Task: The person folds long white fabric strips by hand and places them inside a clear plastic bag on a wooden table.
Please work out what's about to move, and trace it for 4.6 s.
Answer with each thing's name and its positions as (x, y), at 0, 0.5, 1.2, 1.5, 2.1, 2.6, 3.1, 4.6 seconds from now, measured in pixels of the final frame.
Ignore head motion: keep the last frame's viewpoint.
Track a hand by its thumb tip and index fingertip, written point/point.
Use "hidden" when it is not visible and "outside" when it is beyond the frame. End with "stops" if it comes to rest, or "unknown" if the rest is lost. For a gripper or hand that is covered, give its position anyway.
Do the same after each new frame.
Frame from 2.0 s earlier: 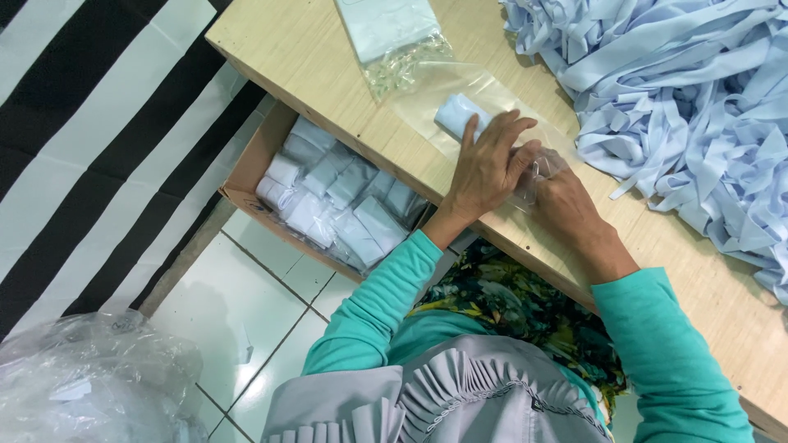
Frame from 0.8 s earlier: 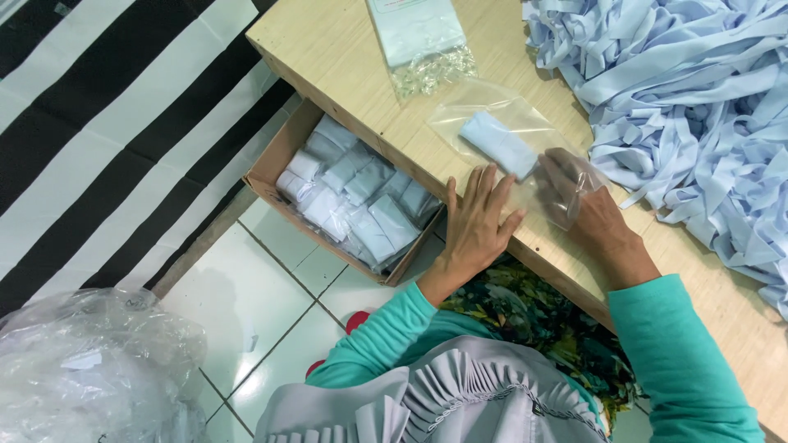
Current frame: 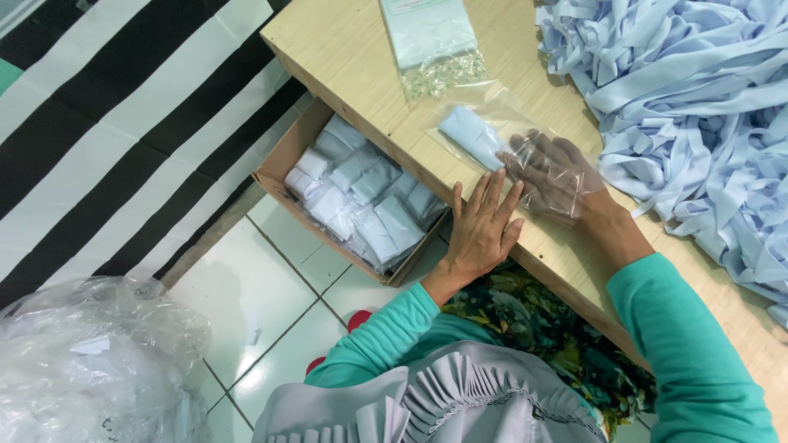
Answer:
folded white fabric bundle: (474, 137) (471, 136) (465, 135) (462, 140) (435, 125) stops
clear plastic bag: (510, 148) (508, 148) (505, 153) (506, 152) (485, 134) stops
long straight white fabric strip: hidden hidden hidden hidden hidden (782, 139) (755, 141) (735, 126)
left hand: (522, 221)/(522, 183) (518, 221)/(517, 183) (500, 148)/(498, 124) (497, 144)/(491, 122) (500, 121)/(506, 95) (674, 114)/(674, 71) (706, 217)/(697, 215) (689, 207)/(686, 201)
right hand: (521, 189)/(506, 159) (510, 175)/(505, 144) (502, 182)/(495, 152) (516, 175)/(511, 154) (701, 136)/(711, 105) outside (737, 138)/(751, 112) (705, 127)/(710, 122)

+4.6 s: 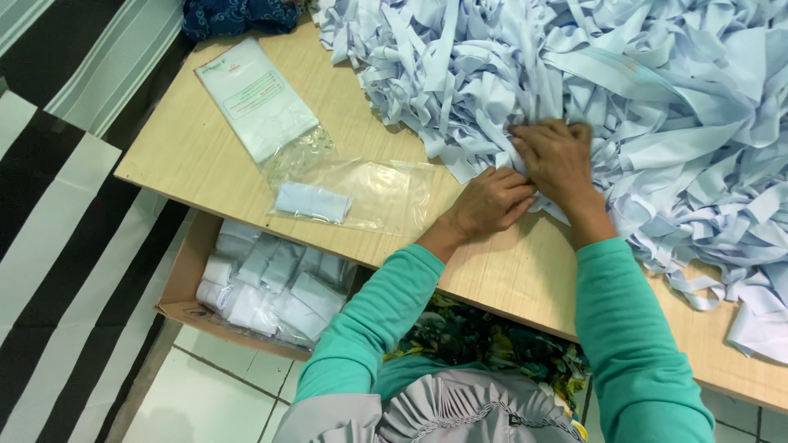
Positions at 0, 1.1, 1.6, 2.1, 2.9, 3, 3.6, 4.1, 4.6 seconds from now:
long straight white fabric strip: (532, 129) (632, 121) (648, 173) (669, 244) (598, 327) (603, 330) (610, 336) (569, 306) (569, 309)
left hand: (534, 201)/(531, 196) (496, 143)/(485, 139) (483, 134)/(481, 120) (518, 204)/(517, 200) (449, 292)/(457, 280) (446, 307)/(455, 281) (444, 275)/(438, 279) (434, 250)/(431, 253) (433, 255)/(435, 246)
right hand: (510, 138)/(514, 131) (767, 57)/(743, 63) unknown

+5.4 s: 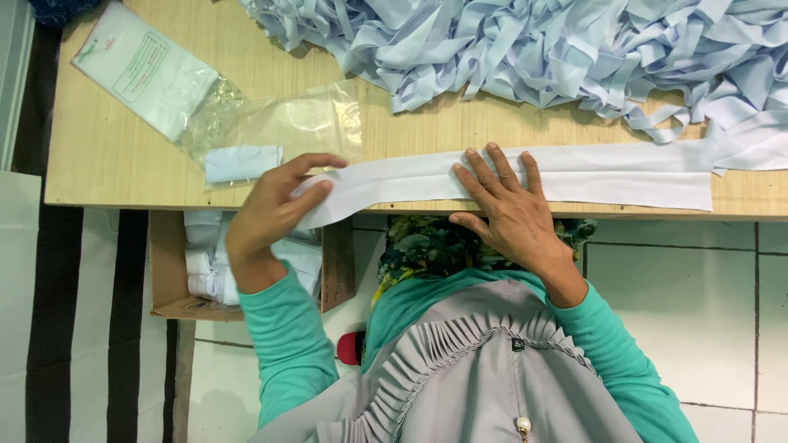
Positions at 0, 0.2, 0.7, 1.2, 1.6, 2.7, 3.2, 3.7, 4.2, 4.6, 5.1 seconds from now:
long straight white fabric strip: (505, 176) (547, 174) (570, 172) (588, 168) (600, 167) (514, 178) (499, 166) stops
left hand: (330, 178)/(348, 156) (442, 169)/(469, 140) (504, 147)/(506, 118) (474, 165)/(478, 145) (490, 167)/(482, 140) (425, 174)/(425, 159) (471, 130)/(473, 120) (538, 7)/outside outside outside outside
right hand: (452, 216)/(456, 167) (507, 184)/(502, 156) (597, 158)/(620, 118) (655, 165)/(707, 119) (688, 172)/(743, 126) (581, 184)/(602, 148) (606, 103)/(618, 70) outside outside outside outside

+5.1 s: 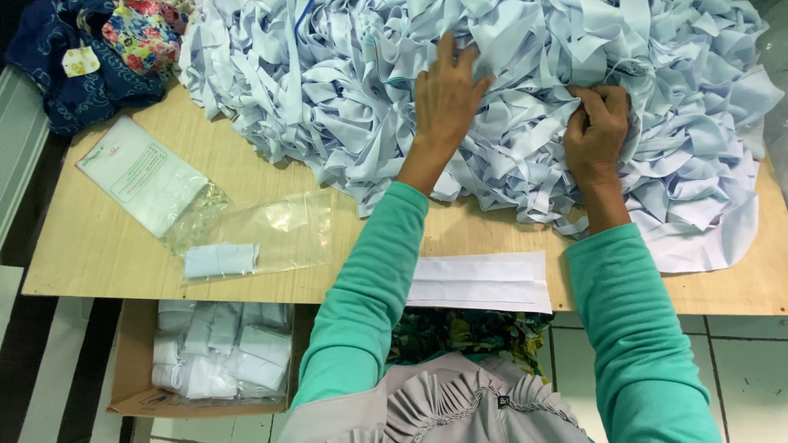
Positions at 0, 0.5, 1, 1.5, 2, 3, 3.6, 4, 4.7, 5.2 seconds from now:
curved white fabric strip with narrow tail: (507, 37) (523, 83) (586, 74) (601, 96) (584, 119) (458, 126) (456, 236) (450, 236) (426, 261) (437, 241)
left hand: (492, 79)/(472, 53) (542, 163)/(546, 177) (546, 211)/(542, 220) (577, 255)/(565, 243) (559, 143)/(573, 92) (371, 103)/(381, 95) (392, 207)/(401, 209) (410, 221)/(389, 230) (398, 254)/(375, 252) (374, 230)/(380, 223)
right hand: (588, 107)/(573, 89) (547, 115)/(566, 75) (617, 82)/(614, 87) (626, 80)/(620, 88) (586, 95)/(578, 112) (619, 144)/(612, 95) unknown

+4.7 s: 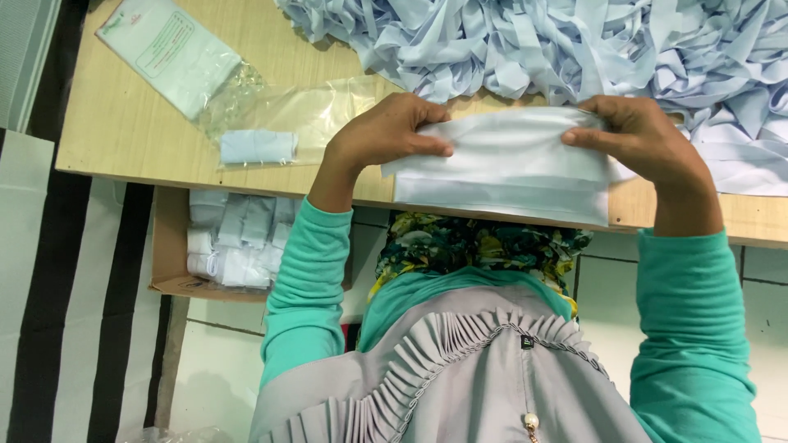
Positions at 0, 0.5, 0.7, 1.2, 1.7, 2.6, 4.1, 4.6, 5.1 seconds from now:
curved white fabric strip with narrow tail: (507, 143) (513, 129) (507, 148) (499, 177) (501, 180) (502, 180) (497, 177) (506, 175) (515, 170)
left hand: (452, 152)/(427, 148) (422, 128)/(430, 121) (411, 138)/(425, 144) (400, 170)/(415, 169) (398, 176)/(405, 177) (400, 178)/(398, 166) (593, 200)/(609, 176) (596, 196)/(613, 167) (602, 189)/(615, 161)
right hand: (567, 139)/(566, 133) (590, 148)/(589, 129) (589, 157)/(587, 146) (604, 181)/(580, 179) (617, 175)/(598, 171) (621, 175)/(604, 170) outside unknown

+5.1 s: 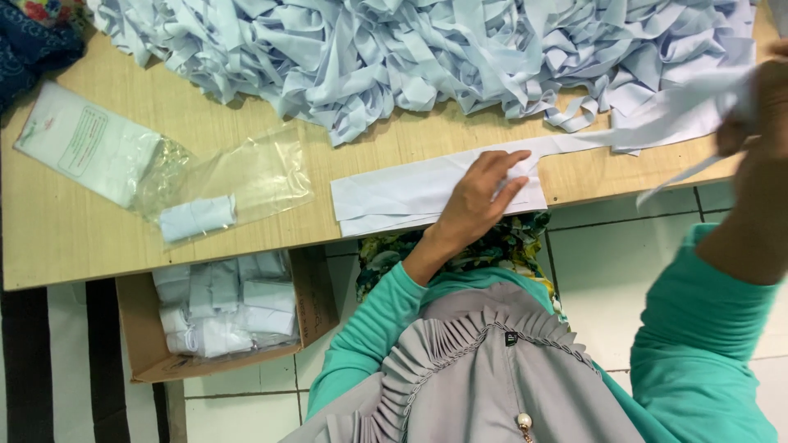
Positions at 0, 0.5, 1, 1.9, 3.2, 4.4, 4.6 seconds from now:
left hand: (523, 179)/(527, 151) (456, 210)/(446, 168) (390, 223)/(377, 192) (295, 210)/(303, 200) (258, 216)/(268, 220) (231, 216)/(239, 241) (233, 217)/(242, 243)
right hand: (733, 72)/(731, 48) (440, 162)/(420, 145) (558, 147)/(556, 129) (546, 155)/(542, 138) (542, 153)/(533, 141) (534, 156)/(530, 137) (532, 155)/(529, 139)

